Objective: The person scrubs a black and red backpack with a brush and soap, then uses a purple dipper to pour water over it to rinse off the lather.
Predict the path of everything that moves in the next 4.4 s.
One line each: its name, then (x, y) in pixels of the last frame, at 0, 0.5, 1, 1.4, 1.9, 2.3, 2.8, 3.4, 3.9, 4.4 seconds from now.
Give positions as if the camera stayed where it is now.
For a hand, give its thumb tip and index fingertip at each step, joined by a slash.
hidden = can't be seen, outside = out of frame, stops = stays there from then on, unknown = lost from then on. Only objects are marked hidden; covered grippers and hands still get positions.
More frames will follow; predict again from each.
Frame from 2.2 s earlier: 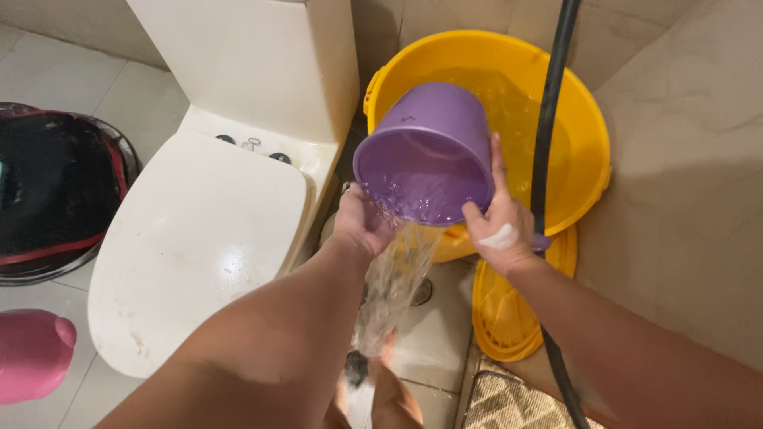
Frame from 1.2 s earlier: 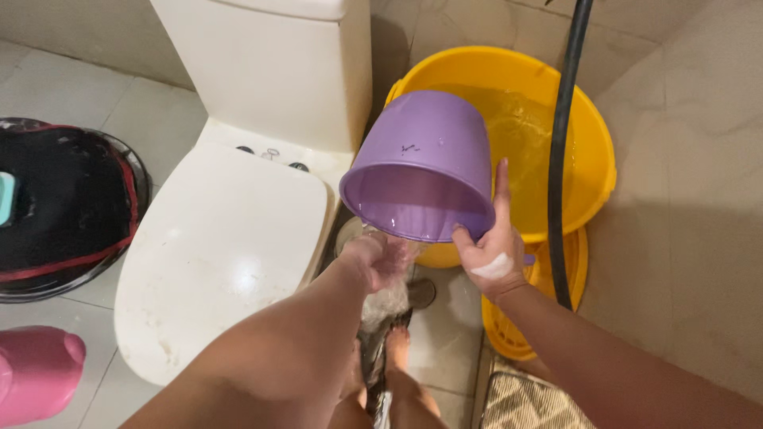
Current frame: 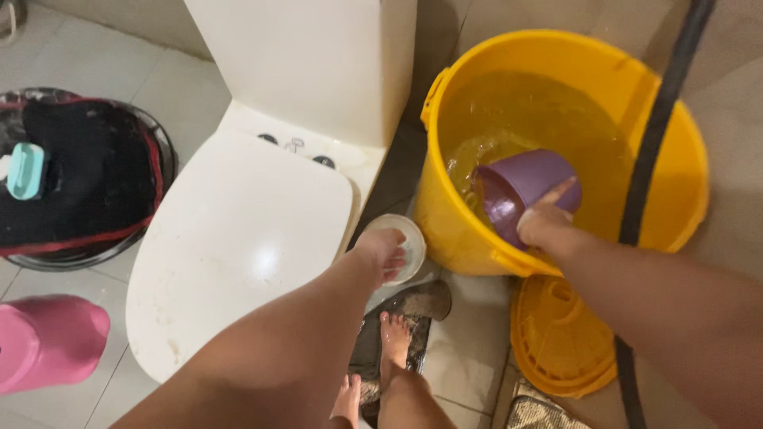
purple plastic dipper: (527, 194) (495, 167) (524, 186) (443, 216) (433, 225) (469, 205) (405, 192) (487, 176) (545, 206) (517, 189)
left hand: (404, 239)/(404, 241) (415, 225)/(415, 231) (476, 227)/(476, 219) (404, 275)/(388, 244) (403, 316)/(404, 285) (399, 294)/(411, 301) (379, 309)/(390, 317) (396, 265)/(391, 251) (392, 263)/(390, 265) (385, 257)/(386, 261)
right hand: (532, 227)/(581, 182) (521, 188)/(515, 196) (522, 244)/(511, 243) (461, 253)/(450, 277) (446, 271)/(441, 274) (462, 265)/(469, 283) (432, 259)/(441, 257) (466, 223)/(467, 238) (518, 237)/(519, 245) (504, 231)/(512, 232)

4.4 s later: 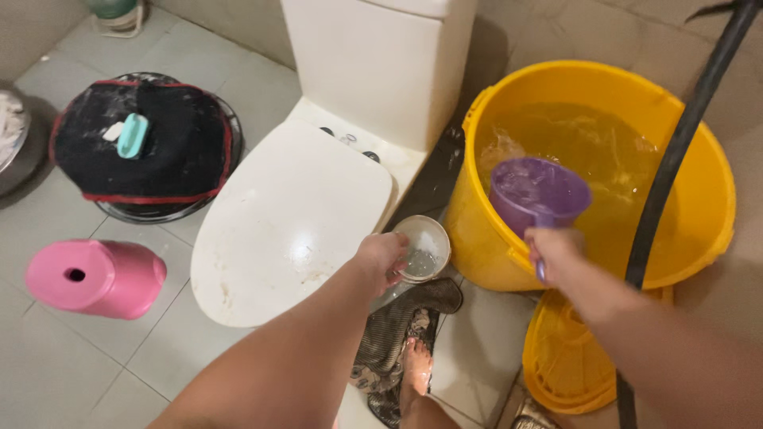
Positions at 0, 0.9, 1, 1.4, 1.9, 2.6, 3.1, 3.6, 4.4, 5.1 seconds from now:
purple plastic dipper: (539, 197) (134, 275) (55, 311) outside outside outside outside outside outside outside
left hand: (406, 239)/(407, 245) (150, 307)/(191, 301) (83, 343)/(131, 326) outside/(16, 327) outside/(6, 185) outside outside outside outside outside
right hand: (522, 236)/(530, 237) (184, 427)/(208, 419) outside outside/(5, 420) outside/(12, 225) outside outside outside outside outside

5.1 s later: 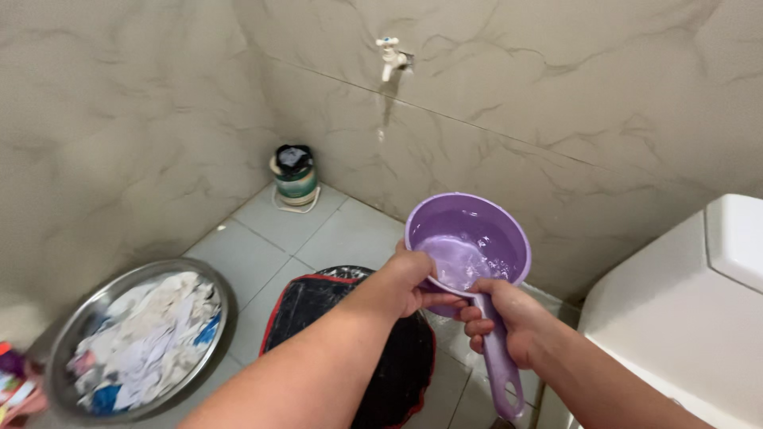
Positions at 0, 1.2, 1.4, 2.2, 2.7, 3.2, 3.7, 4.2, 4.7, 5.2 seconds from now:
purple plastic dipper: (467, 247) (362, 285) (355, 294) (339, 305) (336, 300) (336, 305) (386, 318) (469, 382) (475, 404) (459, 409)
left hand: (434, 272)/(425, 239) (355, 325)/(343, 313) (348, 317)/(341, 310) (342, 340)/(338, 325) (343, 330)/(337, 323) (343, 316)/(348, 305) (391, 309)/(398, 307) (411, 366)/(414, 357) (400, 370)/(404, 354) (400, 364)/(403, 343)
right hand: (472, 287)/(467, 302) (376, 293)/(375, 300) (370, 298)/(370, 305) (359, 301)/(366, 314) (373, 320)/(384, 318) (375, 352)/(380, 342) (402, 322)/(406, 339) (468, 386)/(467, 404) (489, 414)/(492, 428) (471, 377)/(459, 370)

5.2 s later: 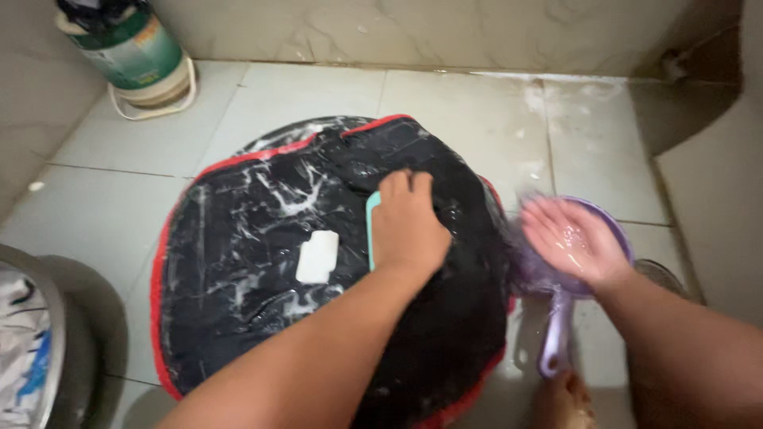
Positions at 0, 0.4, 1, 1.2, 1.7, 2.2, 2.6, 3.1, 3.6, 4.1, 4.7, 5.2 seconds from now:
teal scrub brush: (376, 231) (376, 231) (418, 231) (405, 259) (320, 332) (286, 271) (403, 203) (288, 292) (282, 288) (388, 241) (366, 269) (365, 255)
white soap bar: (317, 257) (335, 258) (364, 259) (368, 270) (280, 284) (226, 279) (221, 287) (159, 292) (149, 267) (286, 217) (312, 133) (266, 155)
left hand: (435, 225)/(426, 183) (343, 228)/(320, 207) (368, 278)/(358, 243) (379, 288)/(363, 249) (268, 267)/(266, 280) (242, 280)/(219, 277) (246, 285)/(229, 285) (180, 281)/(178, 285) (168, 268)/(168, 270) (286, 221)/(288, 212) (298, 135)/(289, 130) (337, 265)/(321, 223)
right hand: (558, 202)/(534, 200) (349, 202)/(361, 169) (405, 275)/(411, 208) (410, 297)/(400, 232) (348, 370)/(307, 308) (314, 303)/(283, 258) (408, 235)/(398, 180) (311, 328)/(280, 266) (310, 320)/(281, 264) (395, 276)/(381, 222) (384, 312)/(346, 265) (380, 299)/(356, 249)

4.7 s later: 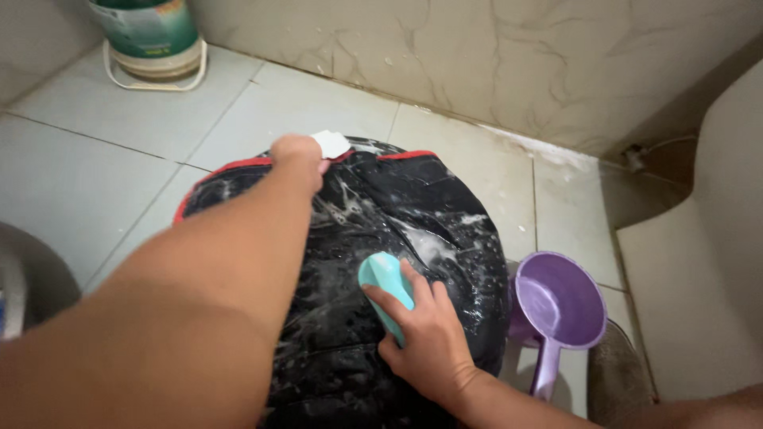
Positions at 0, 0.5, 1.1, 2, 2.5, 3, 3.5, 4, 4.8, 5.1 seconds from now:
teal scrub brush: (386, 294) (386, 277) (323, 326) (396, 249) (488, 251) (442, 278) (311, 386) (446, 232) (381, 219) (387, 203)
white soap bar: (330, 144) (282, 175) stops
black and red backpack: (352, 292) (352, 292) (352, 292) (352, 292) (352, 292) (352, 292) (357, 335) (339, 353) (351, 325) (353, 321)
left hand: (313, 142)/(303, 135) (346, 284)/(335, 238) (333, 394)/(282, 310) (345, 425)/(270, 302) (302, 336)/(182, 307) (262, 339)/(167, 346) (266, 394)/(227, 405) (331, 417)/(250, 316) (308, 302)/(250, 253) (274, 280)/(191, 254)
right hand: (392, 339)/(364, 286) (388, 326)/(373, 271) (338, 370)/(321, 325) (382, 294)/(381, 261) (468, 279)/(473, 250) (439, 324)/(433, 285) outside/(297, 394) (428, 267)/(435, 229) (379, 260)/(373, 226) (382, 240)/(380, 210)

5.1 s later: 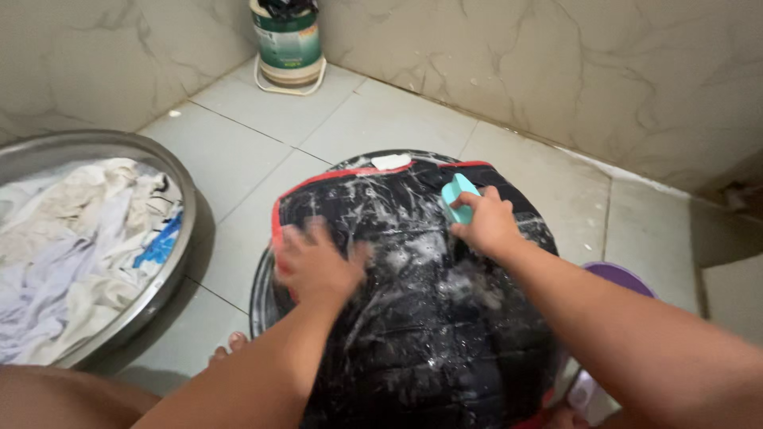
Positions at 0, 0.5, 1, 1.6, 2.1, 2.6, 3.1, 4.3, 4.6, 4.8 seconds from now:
teal scrub brush: (461, 201) (468, 241) (433, 249) (384, 218) (415, 193) (475, 205) (541, 243) (460, 237) (468, 246) (361, 306)
left hand: (367, 245)/(312, 216) (317, 270)/(308, 269) (364, 328)/(298, 263) (374, 354)/(318, 296) (375, 353)/(319, 305) (375, 352)/(316, 289) (372, 352)/(306, 269) (377, 355)/(309, 271) (380, 354)/(313, 270) (372, 355)/(333, 279)
right hand: (454, 232)/(454, 207) (458, 280)/(455, 244) (419, 286)/(417, 257) (382, 257)/(373, 238) (407, 223)/(404, 205) (462, 238)/(464, 217) (511, 272)/(514, 252) (453, 277)/(447, 254) (450, 284)/(456, 257) (375, 355)/(355, 317)

